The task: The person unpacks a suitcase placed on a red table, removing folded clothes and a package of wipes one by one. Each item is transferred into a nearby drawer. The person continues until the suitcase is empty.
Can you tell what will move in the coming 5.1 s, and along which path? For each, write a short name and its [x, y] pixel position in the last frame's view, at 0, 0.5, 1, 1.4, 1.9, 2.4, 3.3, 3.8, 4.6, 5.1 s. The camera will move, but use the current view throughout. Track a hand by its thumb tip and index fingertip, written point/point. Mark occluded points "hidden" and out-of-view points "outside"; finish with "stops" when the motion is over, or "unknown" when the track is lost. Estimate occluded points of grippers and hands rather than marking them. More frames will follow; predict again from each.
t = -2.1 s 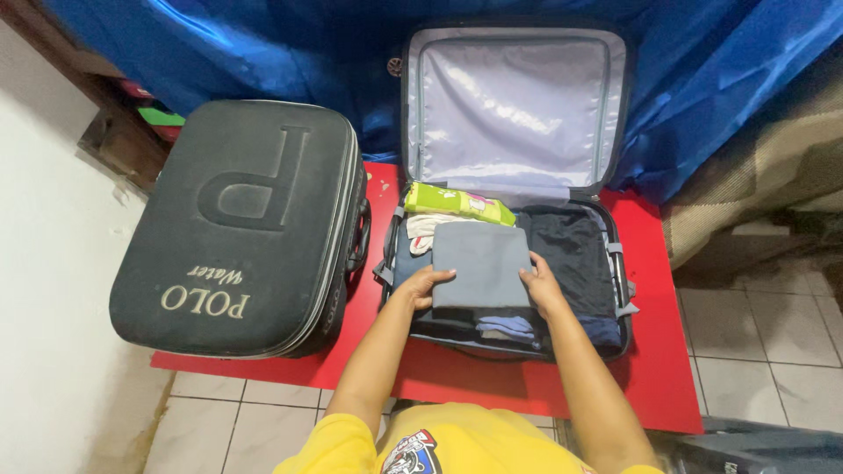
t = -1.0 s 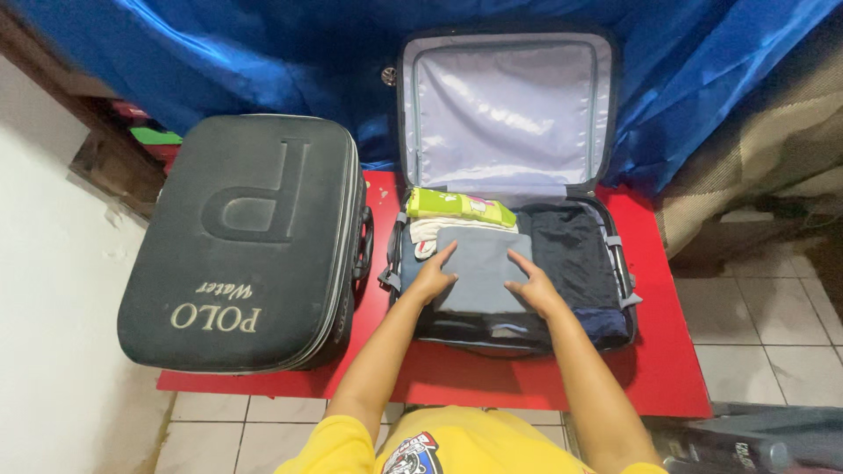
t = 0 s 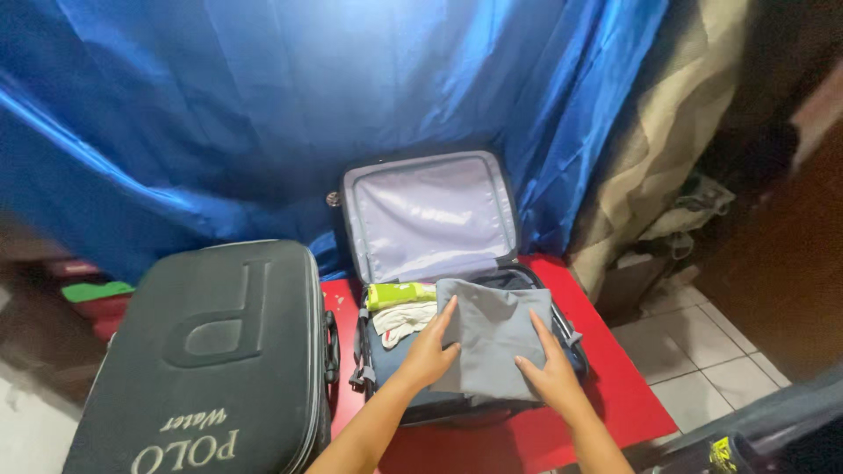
folded gray garment: [490, 340] [669, 386] outside outside outside outside outside outside outside outside
left hand: [458, 348]/[451, 296] [611, 372]/[637, 310] outside outside outside outside [806, 437]/outside [821, 449]/outside [829, 464]/outside [784, 433]/[815, 415]
right hand: [516, 361]/[532, 312] [695, 429]/[746, 386] outside outside outside outside [822, 470]/[810, 448] outside/[753, 472] outside outside/[842, 442]

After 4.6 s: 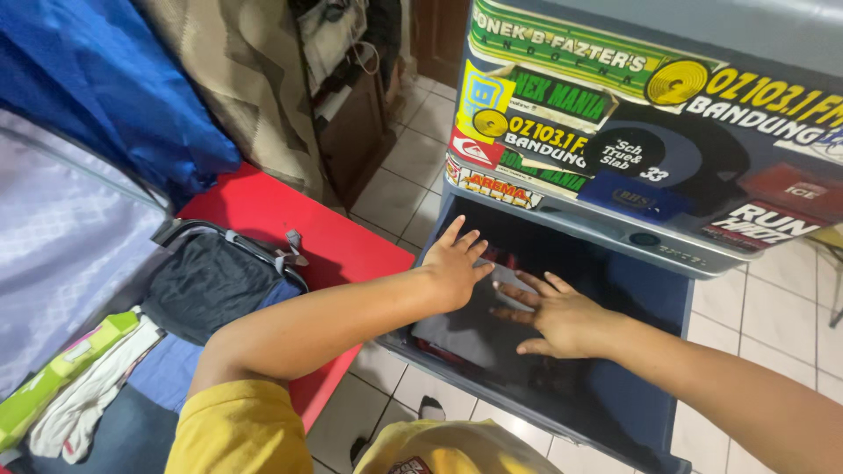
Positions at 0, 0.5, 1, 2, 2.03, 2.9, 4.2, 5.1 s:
black and navy shorts: [215, 283] [215, 283] [215, 283] [215, 283] [215, 283] [215, 283] [184, 364] [156, 355]
left hand: [465, 286]/[491, 265] [390, 328]/[410, 284] [147, 460]/[150, 399] [142, 417]/[122, 386] [148, 413]/[128, 383] [181, 403]/[163, 381] [132, 385]/[117, 384] [182, 389]/[160, 369]
right hand: [521, 354]/[492, 311] [460, 358]/[422, 311] [201, 462]/[128, 439] [188, 390]/[165, 373] [189, 387]/[168, 371] [213, 344]/[202, 324] [148, 395]/[120, 395] [99, 334]/[93, 330]

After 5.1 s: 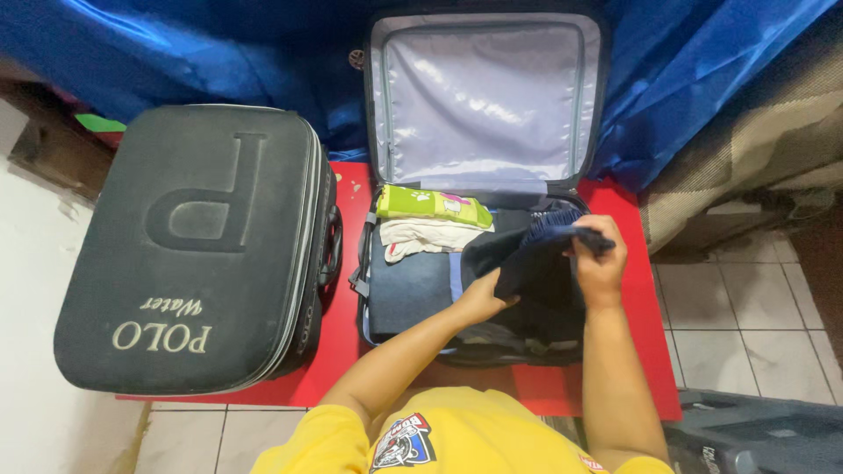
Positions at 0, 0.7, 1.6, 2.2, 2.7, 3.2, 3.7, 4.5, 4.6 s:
black and navy shorts: [529, 261] [545, 126] [495, 249] [496, 242] [493, 256] [489, 269] [489, 251] [499, 233] [488, 246]
left hand: [518, 299]/[515, 268] [462, 108]/[493, 74] [445, 291]/[434, 258] [451, 290]/[452, 274] [433, 325]/[440, 312] [417, 332]/[445, 327] [438, 291]/[440, 276] [437, 267]/[448, 259] [430, 302]/[438, 295]
right hand: [574, 236]/[578, 232] [629, 146]/[643, 137] [524, 300]/[528, 278] [523, 305]/[521, 294] [524, 347]/[504, 320] [520, 361]/[524, 354] [528, 325]/[539, 312] [571, 279]/[585, 265] [576, 315]/[560, 298]

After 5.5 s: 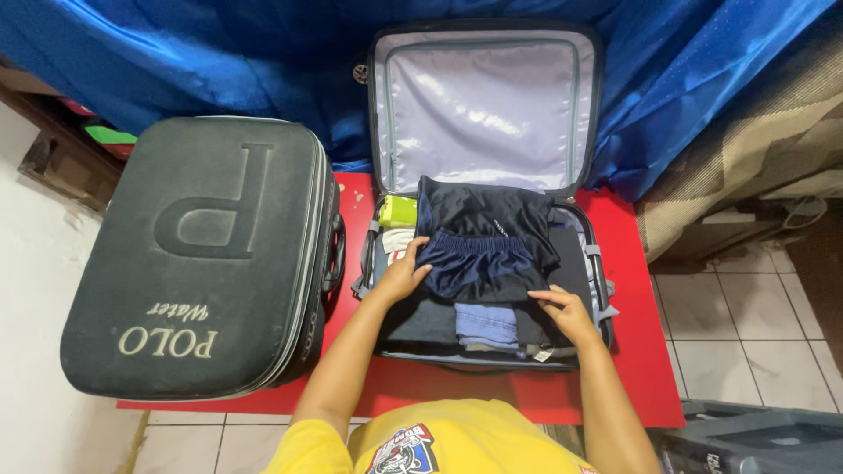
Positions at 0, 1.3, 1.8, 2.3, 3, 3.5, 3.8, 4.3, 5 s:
black and navy shorts: [483, 244] [485, 258] [488, 301] [489, 282] [480, 271] [482, 274] stops
left hand: [429, 268]/[424, 239] [413, 317]/[426, 297] [415, 352]/[425, 326] [425, 244]/[419, 235] [473, 269]/[472, 242] [448, 266]/[442, 241] [438, 283]/[421, 256] [423, 274]/[423, 276] [413, 272]/[403, 264]
right hand: [538, 304]/[531, 291] [554, 330]/[543, 313] [565, 354]/[558, 344] [553, 266]/[550, 249] [484, 273]/[485, 248] [518, 275]/[523, 257] [549, 296]/[559, 281] [554, 294]/[548, 292] [543, 289]/[554, 256]

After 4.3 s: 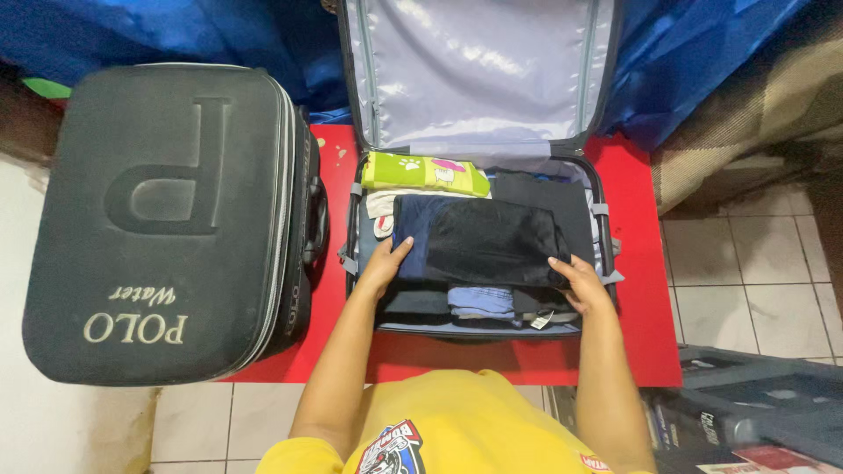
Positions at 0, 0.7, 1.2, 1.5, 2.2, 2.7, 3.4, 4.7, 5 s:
black and navy shorts: [479, 242] [474, 244] [476, 241] [481, 250] [515, 322] [644, 437] outside outside outside
left hand: [411, 240]/[413, 241] [401, 238]/[390, 229] [411, 244]/[415, 211] [425, 252]/[422, 209] [469, 374]/[485, 311] outside/[690, 461] outside outside outside
right hand: [553, 261]/[547, 257] [541, 256]/[555, 219] [544, 261]/[532, 227] [545, 273]/[537, 231] [565, 409]/[574, 352] outside outside outside outside

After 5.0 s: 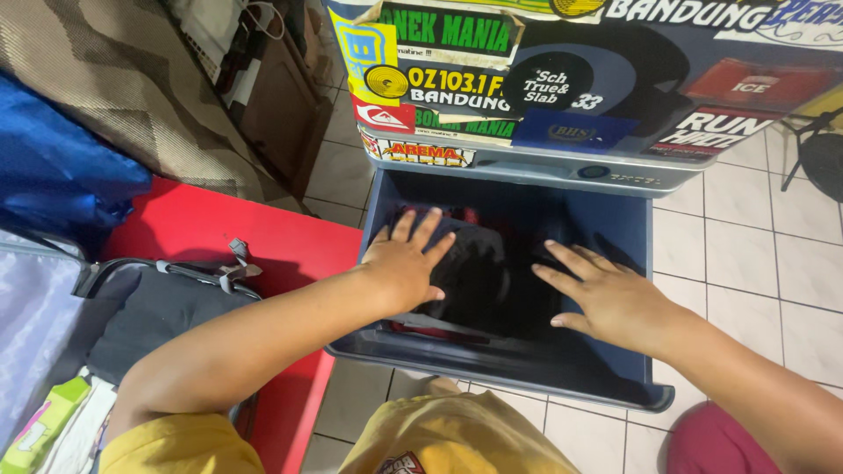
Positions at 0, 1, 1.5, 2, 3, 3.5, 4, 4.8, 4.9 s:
lime green paw-print pack: [42, 427] [42, 427] [42, 427] [42, 427] [42, 427] outside [141, 453] [132, 438] [73, 452]
left hand: [441, 297]/[449, 234] [424, 352]/[424, 285] outside/[179, 437] outside outside outside outside outside outside
right hand: [555, 326]/[532, 266] [462, 368]/[423, 315] outside outside outside/[46, 463] outside [139, 472]/outside [73, 454]/[75, 441] outside

